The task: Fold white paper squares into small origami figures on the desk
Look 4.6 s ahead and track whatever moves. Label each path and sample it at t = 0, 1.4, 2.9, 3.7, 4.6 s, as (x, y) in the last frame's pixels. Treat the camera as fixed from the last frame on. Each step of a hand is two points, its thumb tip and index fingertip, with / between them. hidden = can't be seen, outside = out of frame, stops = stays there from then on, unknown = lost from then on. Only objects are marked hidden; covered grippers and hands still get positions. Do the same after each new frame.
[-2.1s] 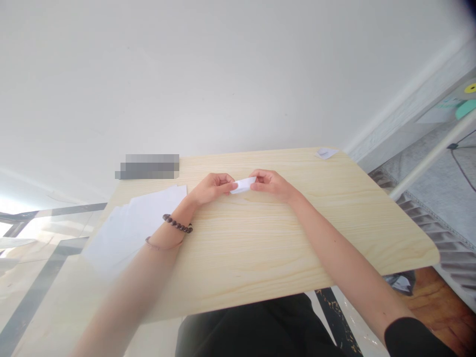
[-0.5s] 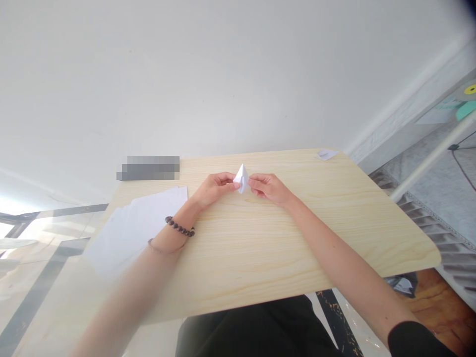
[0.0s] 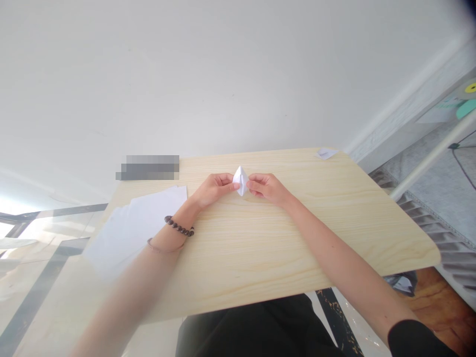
left hand: (240, 187)/(242, 186) (239, 186)/(238, 180) (239, 187)/(239, 180) (241, 187)/(235, 178) (240, 183)/(234, 180)
right hand: (248, 185)/(246, 189) (246, 184)/(245, 189) (249, 178)/(246, 174) (248, 185)/(249, 177) (246, 184)/(252, 177)

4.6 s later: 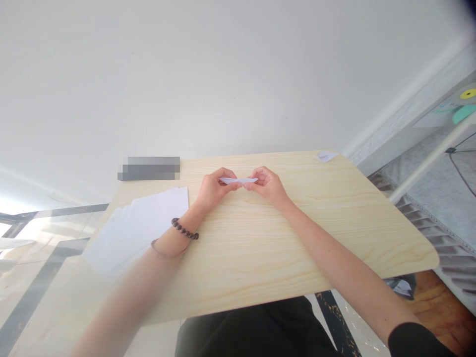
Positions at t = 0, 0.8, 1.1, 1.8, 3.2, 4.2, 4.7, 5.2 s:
left hand: (242, 185)/(235, 181) (239, 186)/(239, 186) (243, 192)/(243, 181) (239, 184)/(239, 181) (239, 187)/(240, 185) (235, 184)/(240, 181) (229, 183)/(239, 180) (233, 185)/(238, 181)
right hand: (247, 186)/(253, 179) (249, 185)/(249, 181) (252, 180)/(253, 178) (248, 185)/(245, 180) (247, 186)/(242, 186) (251, 183)/(246, 183) (256, 179)/(252, 179) (253, 181)/(249, 181)

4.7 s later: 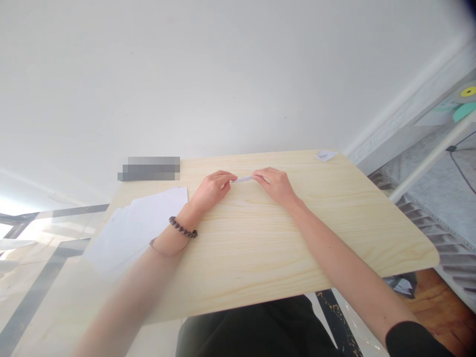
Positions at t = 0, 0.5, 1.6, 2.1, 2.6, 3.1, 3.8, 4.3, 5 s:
left hand: (229, 183)/(238, 179) (233, 184)/(237, 181) (238, 186)/(240, 186) (238, 187)/(239, 184) (236, 187)/(240, 182) (236, 184)/(237, 182) (236, 185)/(238, 178) (238, 188)/(240, 186) (235, 183)/(240, 182)
right hand: (256, 178)/(251, 178) (253, 180)/(249, 180) (245, 185)/(246, 188) (247, 185)/(246, 187) (249, 183)/(247, 185) (251, 182)/(248, 182) (252, 185)/(247, 180) (245, 188)/(243, 188) (250, 182)/(245, 183)

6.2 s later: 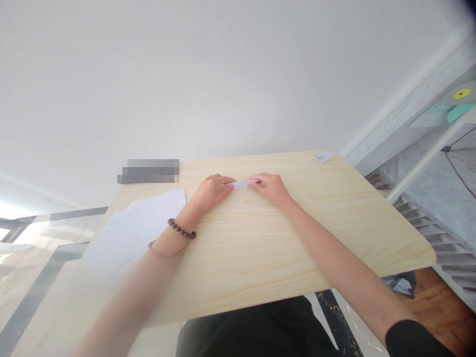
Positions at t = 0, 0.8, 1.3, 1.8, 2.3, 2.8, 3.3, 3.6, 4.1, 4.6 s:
right hand: (250, 184)/(247, 183) (245, 187)/(244, 186) (245, 190)/(241, 192) (245, 189)/(241, 190) (248, 186)/(242, 186) (247, 188)/(244, 187) (250, 186)/(247, 185) (251, 186)/(248, 184) (253, 185)/(249, 183) (245, 190)/(244, 193)

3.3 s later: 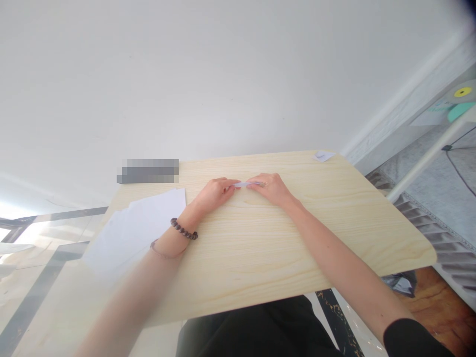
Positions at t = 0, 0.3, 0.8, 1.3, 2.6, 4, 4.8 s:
right hand: (250, 186)/(247, 184) (251, 186)/(248, 184) (253, 184)/(249, 183) (245, 190)/(244, 193) (251, 194)/(261, 196) (253, 191)/(252, 201) (248, 190)/(247, 191)

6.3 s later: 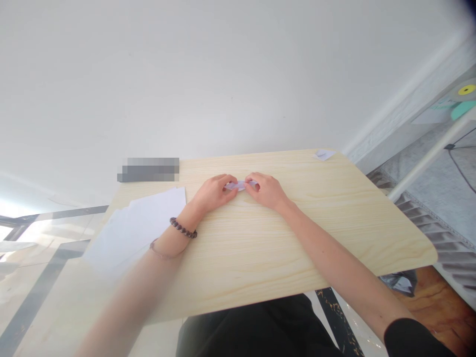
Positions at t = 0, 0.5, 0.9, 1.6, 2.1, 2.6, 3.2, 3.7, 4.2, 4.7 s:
left hand: (236, 190)/(237, 186) (240, 195)/(238, 191) (241, 194)/(240, 189) (238, 193)/(240, 188) (232, 187)/(239, 186) (227, 181)/(232, 178) (227, 179)/(233, 179) (234, 185)/(236, 178) (230, 184)/(234, 184) (230, 184)/(235, 180)
right hand: (247, 185)/(247, 186) (243, 193)/(243, 189) (244, 191)/(241, 189) (245, 193)/(242, 189) (248, 185)/(244, 185) (250, 184)/(245, 179) (255, 181)/(249, 183) stops

